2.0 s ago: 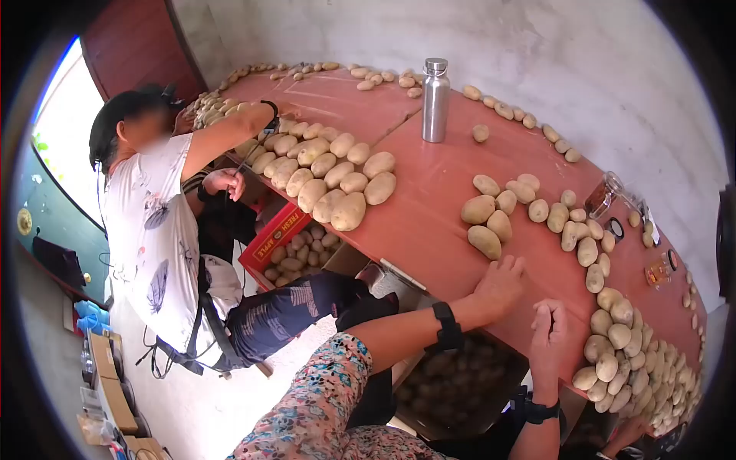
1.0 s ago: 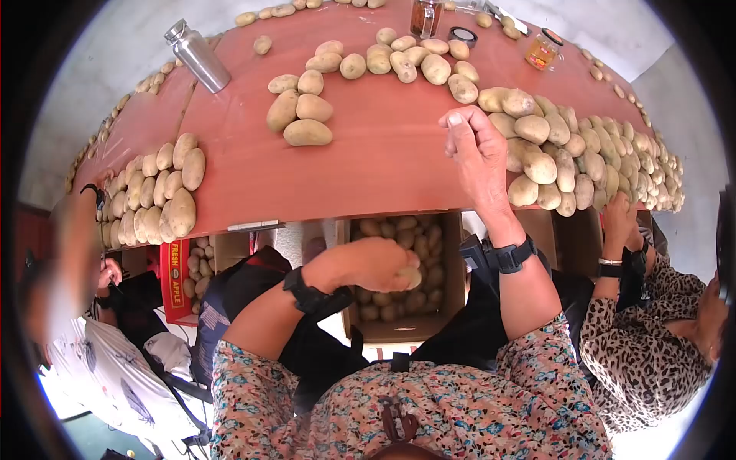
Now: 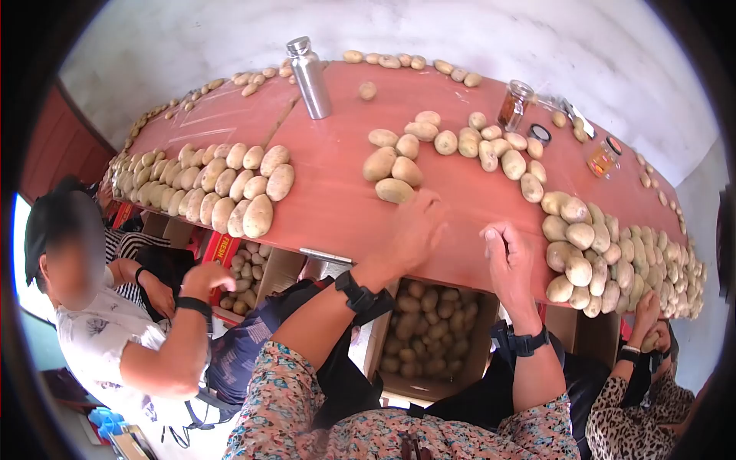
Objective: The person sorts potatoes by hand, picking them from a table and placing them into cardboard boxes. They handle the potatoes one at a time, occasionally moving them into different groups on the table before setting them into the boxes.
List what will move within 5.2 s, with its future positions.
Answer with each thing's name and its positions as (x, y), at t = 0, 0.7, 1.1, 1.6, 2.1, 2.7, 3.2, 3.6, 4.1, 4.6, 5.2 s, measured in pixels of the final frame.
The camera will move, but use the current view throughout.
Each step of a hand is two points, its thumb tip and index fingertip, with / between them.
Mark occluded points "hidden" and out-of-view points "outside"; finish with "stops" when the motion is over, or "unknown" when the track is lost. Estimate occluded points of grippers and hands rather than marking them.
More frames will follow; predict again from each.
long curved potato: (394, 191) hidden hidden (401, 217) (399, 220) hidden hidden hidden (407, 228) (405, 228) (393, 219)
oval tan potato: (407, 171) hidden hidden (404, 193) (405, 195) (412, 202) (418, 208) (423, 213) (421, 212) (421, 212) (458, 235)
left hand: (443, 227)/(446, 212) (421, 186)/(415, 160) (414, 187)/(407, 170) (402, 200)/(400, 191) (402, 201)/(398, 185) (425, 216)/(427, 194) (423, 215)/(422, 192) (414, 216)/(406, 198) (406, 217)/(402, 209) (409, 205)/(407, 199) (449, 243)/(461, 224)
right hand: (490, 231)/(485, 238) (461, 236)/(459, 244) (456, 242)/(454, 249) (457, 248)/(457, 250) (457, 252)/(458, 254) (443, 262)/(444, 261) (435, 271)/(438, 270) (434, 275)/(440, 275) (431, 279)/(437, 278) stops

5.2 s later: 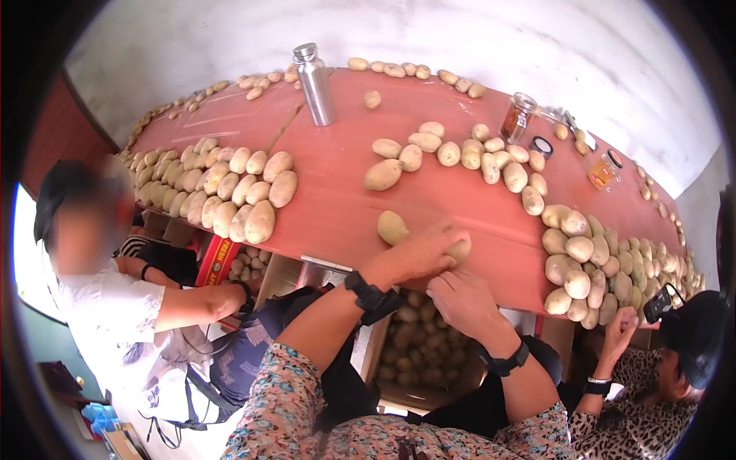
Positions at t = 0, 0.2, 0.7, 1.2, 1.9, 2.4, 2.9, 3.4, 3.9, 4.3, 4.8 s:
long curved potato: (393, 229) (393, 229) (393, 229) (393, 229) (393, 229) (405, 232) (445, 284) hidden hidden hidden hidden
oval tan potato: (458, 246) (461, 250) (453, 305) (443, 352) hidden hidden hidden hidden hidden hidden hidden
left hand: (449, 254)/(461, 236) (453, 265)/(469, 238) (469, 275)/(473, 252) (434, 360)/(447, 351) (472, 316)/(477, 308) (395, 246)/(411, 222) (451, 287)/(449, 276) (444, 325)/(445, 316) (458, 257)/(457, 251) (410, 173)/(402, 146) (430, 181)/(429, 160)
right hand: (432, 294)/(438, 292) (437, 290)/(440, 289) (468, 260)/(465, 262) (523, 226)/(508, 233) (507, 237)/(498, 246) (492, 241)/(485, 250) (507, 239)/(500, 248) (511, 242)/(502, 250) (499, 245)/(492, 253) (485, 250)/(479, 258) (478, 247)/(476, 253)

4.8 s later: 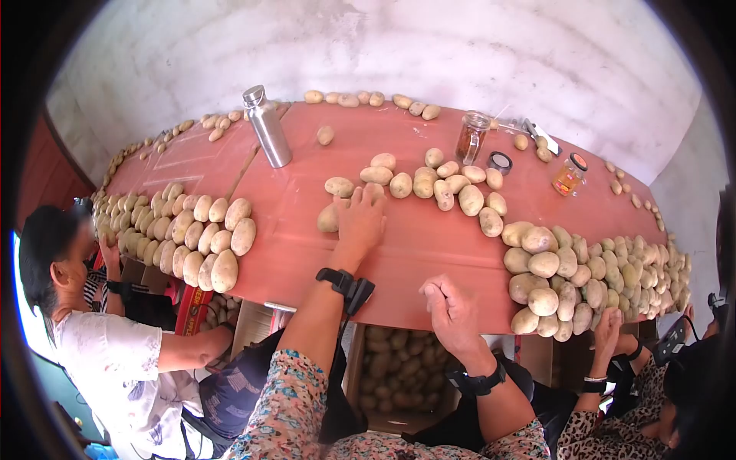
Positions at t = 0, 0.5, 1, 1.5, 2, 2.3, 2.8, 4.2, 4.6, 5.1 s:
large oblong potato: (330, 217) (330, 217) (330, 217) (351, 241) (374, 268) (376, 272) (367, 274) stops
round tan potato: (374, 192) (396, 211) (417, 269) (408, 264) stops
small oval potato: (339, 186) (339, 186) (339, 186) (339, 186) (339, 186) (339, 186) (339, 186) (340, 195) (346, 210) (334, 217)
left hand: (382, 218)/(380, 197) (397, 226)/(392, 202) (415, 279)/(411, 259) (350, 222)/(342, 196) (376, 283)/(380, 247) (385, 289)/(383, 250) (340, 216)/(330, 191) (341, 203)/(331, 184) (345, 210)/(338, 198) (346, 221)/(334, 210)
right hand: (428, 288)/(426, 293) (425, 292)/(425, 295) (419, 296)/(417, 299) (405, 303)/(408, 304) (430, 289)/(430, 290) (432, 288)/(433, 292) (427, 295)/(428, 297) (404, 278)/(406, 280) (403, 288)/(405, 290) (409, 301)/(411, 301)

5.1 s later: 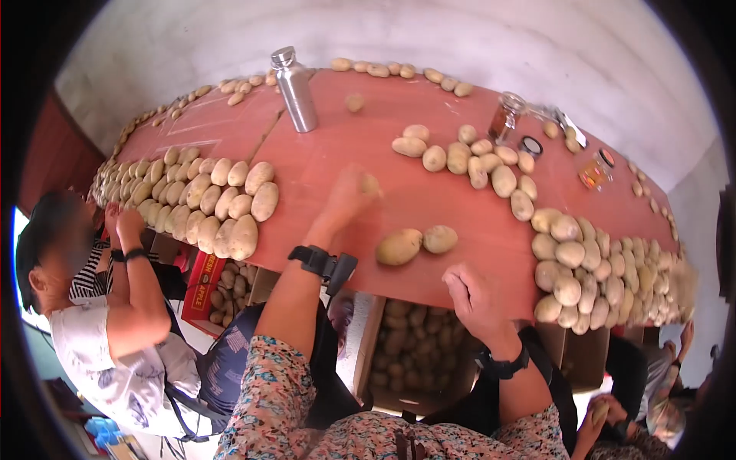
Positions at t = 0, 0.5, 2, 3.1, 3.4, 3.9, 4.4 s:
large oblong potato: (399, 246) (399, 246) (442, 333) hidden hidden hidden hidden
round tan potato: (439, 239) (439, 239) (439, 239) (445, 241) (445, 240) (447, 344) hidden
small oval potato: (367, 185) (430, 345) hidden hidden hidden hidden hidden
left hand: (380, 190)/(367, 178) (439, 336)/(440, 335) (448, 342)/(448, 315) (449, 260)/(451, 230) (447, 259)/(449, 230) (455, 348)/(447, 350) (404, 309)/(410, 295)
right hand: (448, 278)/(450, 278) (492, 266)/(488, 269) (512, 258)/(507, 260) (511, 262)/(505, 266) (504, 263)/(500, 265) (507, 265)/(504, 268) (505, 273)/(505, 274)

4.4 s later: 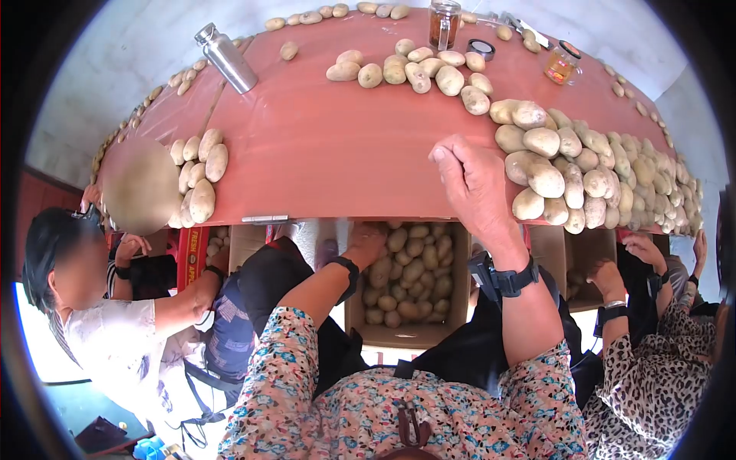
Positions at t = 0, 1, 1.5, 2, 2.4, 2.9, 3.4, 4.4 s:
left hand: (379, 237)/(382, 221) (400, 210)/(404, 211) (363, 176)/(357, 157) (366, 181)/(365, 171) (375, 186)/(370, 173) (374, 190)/(371, 167) (372, 188)/(370, 172) (360, 176)/(364, 159)
right hand: (437, 153)/(441, 156) (377, 149)/(383, 158) (377, 173)/(383, 182) (381, 178)/(388, 184) (360, 187)/(364, 188) (356, 188)/(357, 190) (362, 194)/(364, 194) (352, 198)/(353, 197)

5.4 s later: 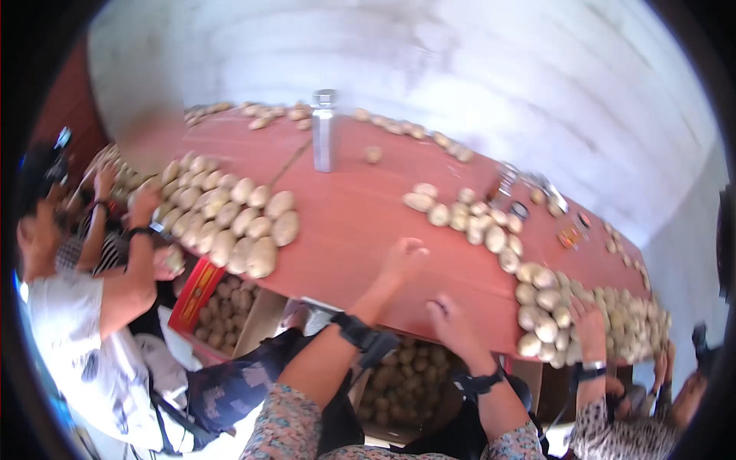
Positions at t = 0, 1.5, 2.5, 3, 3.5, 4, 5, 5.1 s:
slim oblong potato: (417, 201) (416, 202) (419, 289) (427, 298) stops
pinkish potato: (425, 190) hidden (432, 270) (435, 276) (435, 276) (435, 276) hidden hidden
oval pale potato: (508, 260) (508, 260) (508, 260) (500, 260) (492, 260) (456, 286) stops
plump pale potato: (496, 238) (496, 238) (496, 238) (496, 238) (496, 238) (496, 238) (481, 285) (470, 298)
left hand: (422, 251)/(418, 244) (407, 230)/(407, 228) (426, 249)/(425, 247) (435, 254)/(431, 254) (432, 250)/(429, 249) (438, 262)/(436, 260) stops
right hand: (431, 308)/(433, 305) (413, 210)/(419, 183) (421, 301)/(422, 270) (488, 263)/(503, 246) (490, 271)/(500, 256) (464, 281)/(472, 267) (480, 296)/(479, 269) (468, 310)/(465, 279)

